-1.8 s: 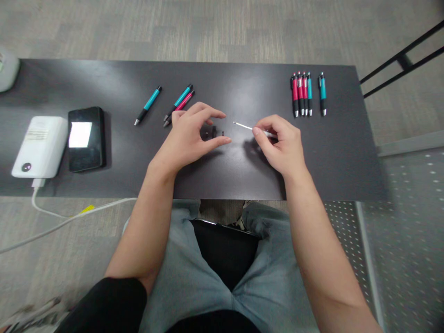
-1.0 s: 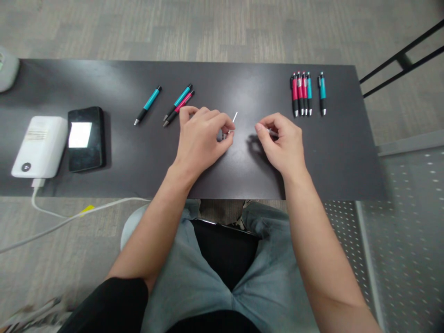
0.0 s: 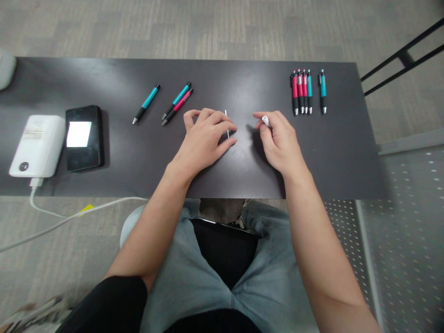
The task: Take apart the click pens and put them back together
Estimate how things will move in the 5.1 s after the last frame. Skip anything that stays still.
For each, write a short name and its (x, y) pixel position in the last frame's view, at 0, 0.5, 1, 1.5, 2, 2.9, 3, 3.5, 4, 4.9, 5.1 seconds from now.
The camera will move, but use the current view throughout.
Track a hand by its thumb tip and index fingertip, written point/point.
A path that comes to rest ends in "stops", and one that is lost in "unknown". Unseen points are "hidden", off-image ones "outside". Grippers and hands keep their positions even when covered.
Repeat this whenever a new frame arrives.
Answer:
white pen barrel with black clip: (266, 121) (267, 118) (264, 130) (257, 120) (273, 117) (243, 134) (246, 133) (246, 133) (246, 133) (272, 127) (263, 132)
small white click mechanism piece: hidden hidden hidden (233, 132) (233, 132) (233, 132) (233, 132) (233, 132) (233, 132) (243, 116) (252, 120)
left hand: (232, 139)/(239, 135) (205, 107)/(208, 108) (204, 113)/(209, 110) (200, 114)/(205, 111) (244, 137)/(254, 129) (207, 108)/(207, 104) (203, 108)/(204, 108) (206, 138)/(205, 132) (218, 130)/(209, 123) (242, 119)/(237, 119) (250, 122)/(245, 124)
right hand: (255, 121)/(248, 119) (257, 121)/(256, 118) (256, 132)/(261, 130) (254, 128)/(254, 115) (263, 117)/(272, 118) (246, 137)/(238, 134) (254, 132)/(245, 129) (261, 129)/(255, 118) (243, 137)/(253, 125) (256, 132)/(256, 125) (250, 133)/(249, 130)

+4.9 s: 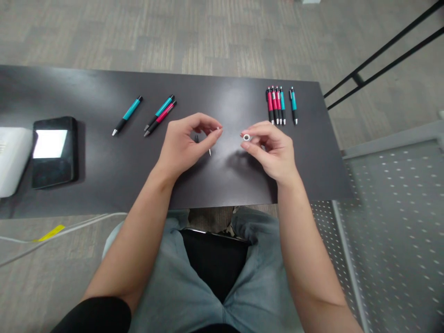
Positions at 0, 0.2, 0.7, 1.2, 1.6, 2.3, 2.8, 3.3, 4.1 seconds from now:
white pen barrel with black clip: (248, 139) (241, 143) (237, 142) (238, 142) (240, 138) (259, 123) (243, 136) (239, 142) (236, 140)
thin white ink refill: (209, 143) (209, 143) (209, 143) (209, 143) (208, 138) (232, 137) (218, 127) (223, 138) (230, 132)
small white click mechanism piece: (221, 129) (228, 133) (230, 144) hidden hidden hidden hidden hidden hidden
left hand: (223, 130)/(219, 130) (231, 133)/(226, 134) (235, 147)/(225, 147) (222, 127)/(213, 129) (209, 138)/(205, 137) (215, 140)/(218, 142) (205, 123)/(207, 126) (231, 138)/(228, 144) (222, 144)/(216, 130)
right hand: (236, 142)/(237, 135) (232, 143)/(231, 140) (229, 145)/(228, 140) (229, 145)/(229, 140) (234, 142)/(234, 136) (250, 130)/(254, 121) (239, 138)/(235, 133) (231, 145)/(228, 141) (233, 145)/(230, 139)

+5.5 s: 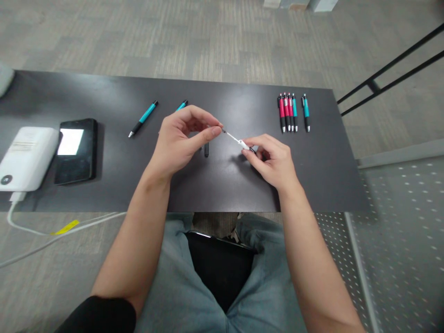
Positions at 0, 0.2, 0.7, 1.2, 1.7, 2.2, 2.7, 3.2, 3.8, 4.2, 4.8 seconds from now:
black pen grip section: (207, 148) (207, 148) (207, 148) (210, 145) (210, 123) (215, 131) (228, 141) (230, 142) stops
small pen spring: (223, 130) (227, 133) (232, 132) (232, 132) (233, 131) (231, 138) hidden hidden hidden hidden hidden
left hand: (229, 129)/(211, 128) (234, 132)/(216, 129) (221, 135)/(212, 122) (213, 155)/(210, 140) (210, 125)/(204, 122) (216, 130)/(212, 128) (226, 140)/(221, 139) (228, 142)/(221, 140) (228, 145)/(221, 143) stops

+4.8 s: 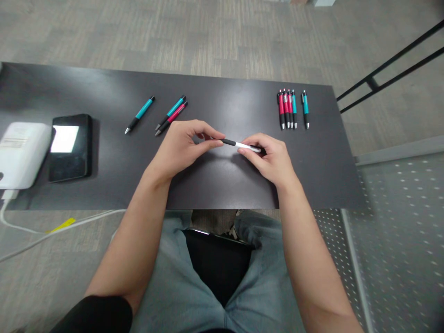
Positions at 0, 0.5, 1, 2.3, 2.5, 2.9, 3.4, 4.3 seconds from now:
white pen barrel with black clip: (249, 147) (249, 148) (251, 147) (258, 142) (254, 143) (250, 146) (253, 146) (248, 148)
black pen grip section: (228, 142) (230, 143) (230, 140) (239, 131) (235, 133) (229, 138) (232, 138) (229, 142)
small metal pen tip cone: hidden hidden hidden hidden (200, 142) (216, 134) (214, 133) (220, 140)
left hand: (227, 143)/(220, 140) (228, 144)/(221, 141) (235, 146)/(221, 139) (209, 143)/(195, 132) (209, 148)/(200, 144) (224, 136)/(212, 135) (221, 135)/(212, 134) (225, 143)/(217, 142)
right hand: (234, 150)/(239, 149) (235, 148)/(239, 150) (234, 149)/(241, 149) (242, 141)/(248, 143) (237, 143)/(244, 145) (236, 146)/(238, 148) (238, 146)/(239, 146) (236, 148)/(238, 150)

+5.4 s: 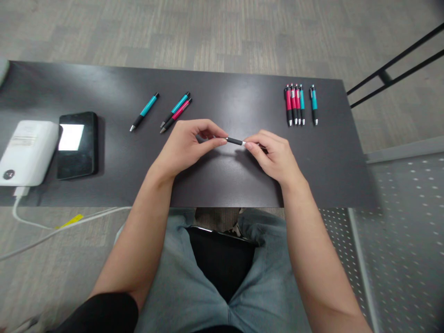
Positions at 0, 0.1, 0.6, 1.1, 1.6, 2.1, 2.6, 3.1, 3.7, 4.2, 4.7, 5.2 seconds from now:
white pen barrel with black clip: (254, 146) (255, 146) (258, 144) (255, 145) (258, 144) (277, 130) (289, 128) (291, 131) (304, 132) (317, 99) (308, 99) (308, 99)
black pen grip section: (234, 141) (235, 141) (238, 138) (238, 140) (239, 139) (245, 138) (265, 141) (265, 150) (294, 158) (317, 119) (307, 116) (307, 116)
small metal pen tip cone: (226, 139) (226, 139) (227, 134) (229, 136) (232, 138) (234, 140) (251, 147) (252, 158) (287, 168) hidden hidden hidden
left hand: (232, 142)/(223, 140) (232, 142)/(223, 140) (242, 147)/(226, 134) (232, 137)/(223, 147) (228, 138)/(225, 142) (235, 146)/(231, 144) (227, 130)/(220, 134) (226, 137)/(223, 140) (234, 141)/(230, 147) stops
right hand: (241, 145)/(241, 148) (238, 149)/(240, 147) (241, 146)/(243, 144) (242, 144)/(240, 147) (242, 144)/(242, 145) (268, 129)/(270, 114) (291, 119)/(287, 96) (286, 117)/(281, 98) (297, 119)/(295, 103) (311, 88)/(312, 83) (321, 90)/(321, 92) (313, 106)/(306, 108)

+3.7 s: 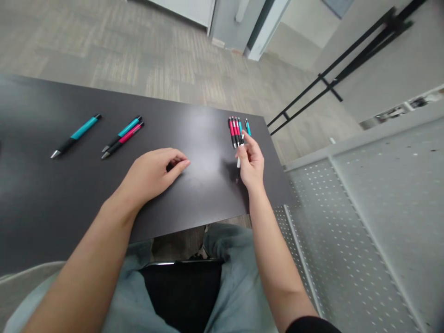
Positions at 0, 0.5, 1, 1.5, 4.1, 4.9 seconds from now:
white pen barrel with black clip: (240, 155) (249, 129) (244, 129) stops
black pen grip section: (238, 174) (252, 143) (246, 140) (246, 140) hidden hidden
right hand: (238, 144)/(236, 131) (246, 121)/(246, 117) (252, 122)/(253, 123) (249, 133)/(246, 134) unknown

